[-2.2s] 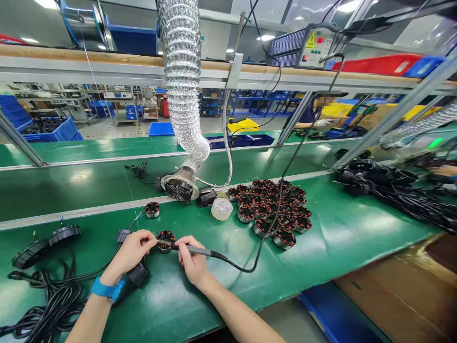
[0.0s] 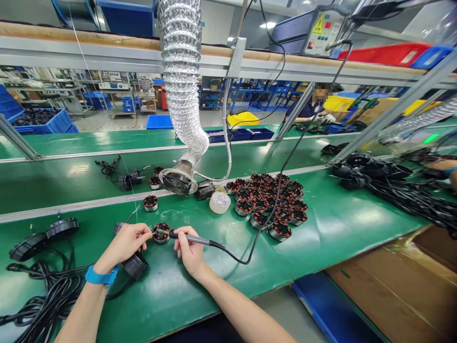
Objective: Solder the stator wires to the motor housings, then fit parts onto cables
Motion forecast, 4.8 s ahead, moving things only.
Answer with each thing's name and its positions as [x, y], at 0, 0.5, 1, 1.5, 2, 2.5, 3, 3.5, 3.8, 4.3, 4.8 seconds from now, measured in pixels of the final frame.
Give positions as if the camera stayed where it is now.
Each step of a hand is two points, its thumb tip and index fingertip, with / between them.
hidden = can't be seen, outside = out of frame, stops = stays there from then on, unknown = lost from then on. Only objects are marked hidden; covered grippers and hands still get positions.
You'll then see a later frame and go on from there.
soldering iron: [191, 238] [181, 242] [175, 235] [195, 240] [194, 240] [195, 238] [196, 238] [197, 237] [197, 236] [191, 235] [174, 232]
right hand: [181, 231]/[175, 234] [169, 235]/[165, 228] [163, 240]/[162, 220] [183, 230]/[175, 236] [182, 231]/[175, 238] [183, 230]/[176, 236] [185, 229]/[177, 234] [185, 228]/[178, 234] [187, 227]/[179, 232] [182, 225]/[176, 221] [162, 239]/[163, 216]

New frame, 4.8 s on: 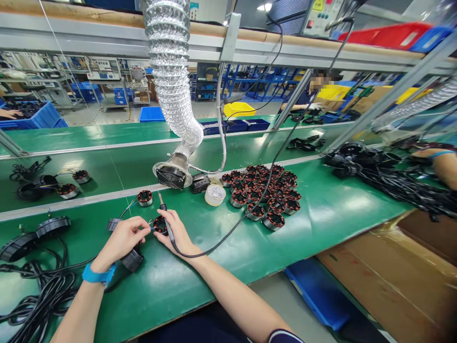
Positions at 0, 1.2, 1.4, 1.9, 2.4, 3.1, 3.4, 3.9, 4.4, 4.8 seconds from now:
soldering iron: [169, 227] [171, 225] [185, 225] [191, 233] [189, 232] [188, 232] [192, 232] [187, 234] stops
right hand: [157, 234]/[157, 211] [157, 238]/[159, 211] [175, 218]/[168, 216] [181, 222]/[169, 234] [179, 221]/[168, 232] [180, 220]/[169, 225] [183, 221]/[171, 230] [178, 223]/[167, 232] stops

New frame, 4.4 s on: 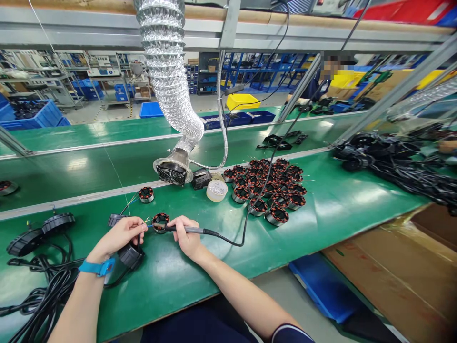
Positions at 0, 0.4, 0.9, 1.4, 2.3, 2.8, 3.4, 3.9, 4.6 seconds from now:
soldering iron: [187, 230] [187, 229] [187, 229] [186, 229] [191, 226] [189, 226] [183, 228] [168, 223] [178, 218]
right hand: [176, 219]/[167, 227] [177, 219]/[166, 228] [177, 218]/[167, 228] [176, 219]/[166, 227] [183, 215]/[173, 222] [182, 215]/[170, 220] [173, 219]/[166, 214] [155, 234]/[155, 208] [166, 227]/[165, 203]

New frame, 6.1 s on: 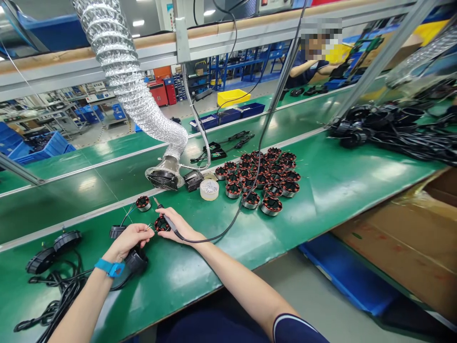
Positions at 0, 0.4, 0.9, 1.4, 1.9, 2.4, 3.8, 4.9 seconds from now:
left hand: [158, 233]/[152, 237] [159, 227]/[155, 237] [159, 230]/[154, 237] [158, 225]/[158, 237] [159, 233]/[153, 239] [161, 225]/[155, 238] [156, 228]/[149, 236] [150, 227]/[147, 232]

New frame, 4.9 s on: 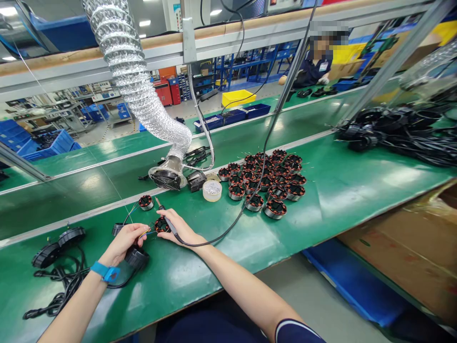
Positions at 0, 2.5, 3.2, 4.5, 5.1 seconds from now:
soldering iron: [169, 223] hidden [189, 221] [190, 225] [189, 225]
copper-wound stator: [161, 227] hidden [5, 189] stops
black motor housing with cable: [136, 257] [106, 164] [11, 207] stops
left hand: [152, 226]/[149, 231] [118, 170]/[109, 176] [88, 234]/[85, 236] unknown

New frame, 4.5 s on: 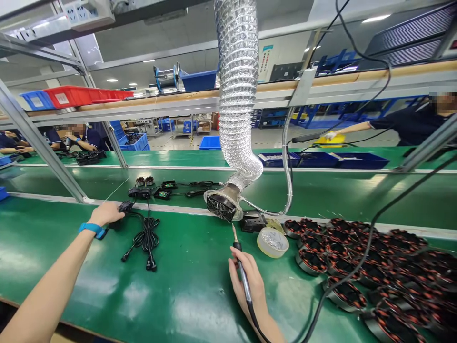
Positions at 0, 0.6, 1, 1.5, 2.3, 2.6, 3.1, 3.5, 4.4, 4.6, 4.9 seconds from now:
soldering iron: [242, 272] [240, 271] [240, 273] [237, 270] [242, 271] [241, 275] [269, 283] [318, 279] [278, 295] [265, 306] [266, 298]
pair of black housings with bundled cables: hidden hidden [121, 214] [104, 218] [103, 218] [103, 218] [141, 243] [151, 253] [176, 277] stops
copper-wound stator: hidden hidden hidden hidden hidden hidden hidden hidden [269, 292] [249, 299] [252, 295]
thin solder wire: hidden hidden hidden hidden hidden hidden [129, 208] [129, 208] [144, 221] [137, 220] [129, 224]
right hand: [233, 261]/[230, 249] [233, 261]/[229, 249] [231, 264]/[228, 252] [229, 266]/[225, 253] [233, 267]/[231, 254] [233, 268]/[230, 256] [262, 269]/[258, 254] [311, 271]/[304, 257] [272, 295]/[262, 281] [262, 314]/[250, 300] [245, 299]/[256, 285]

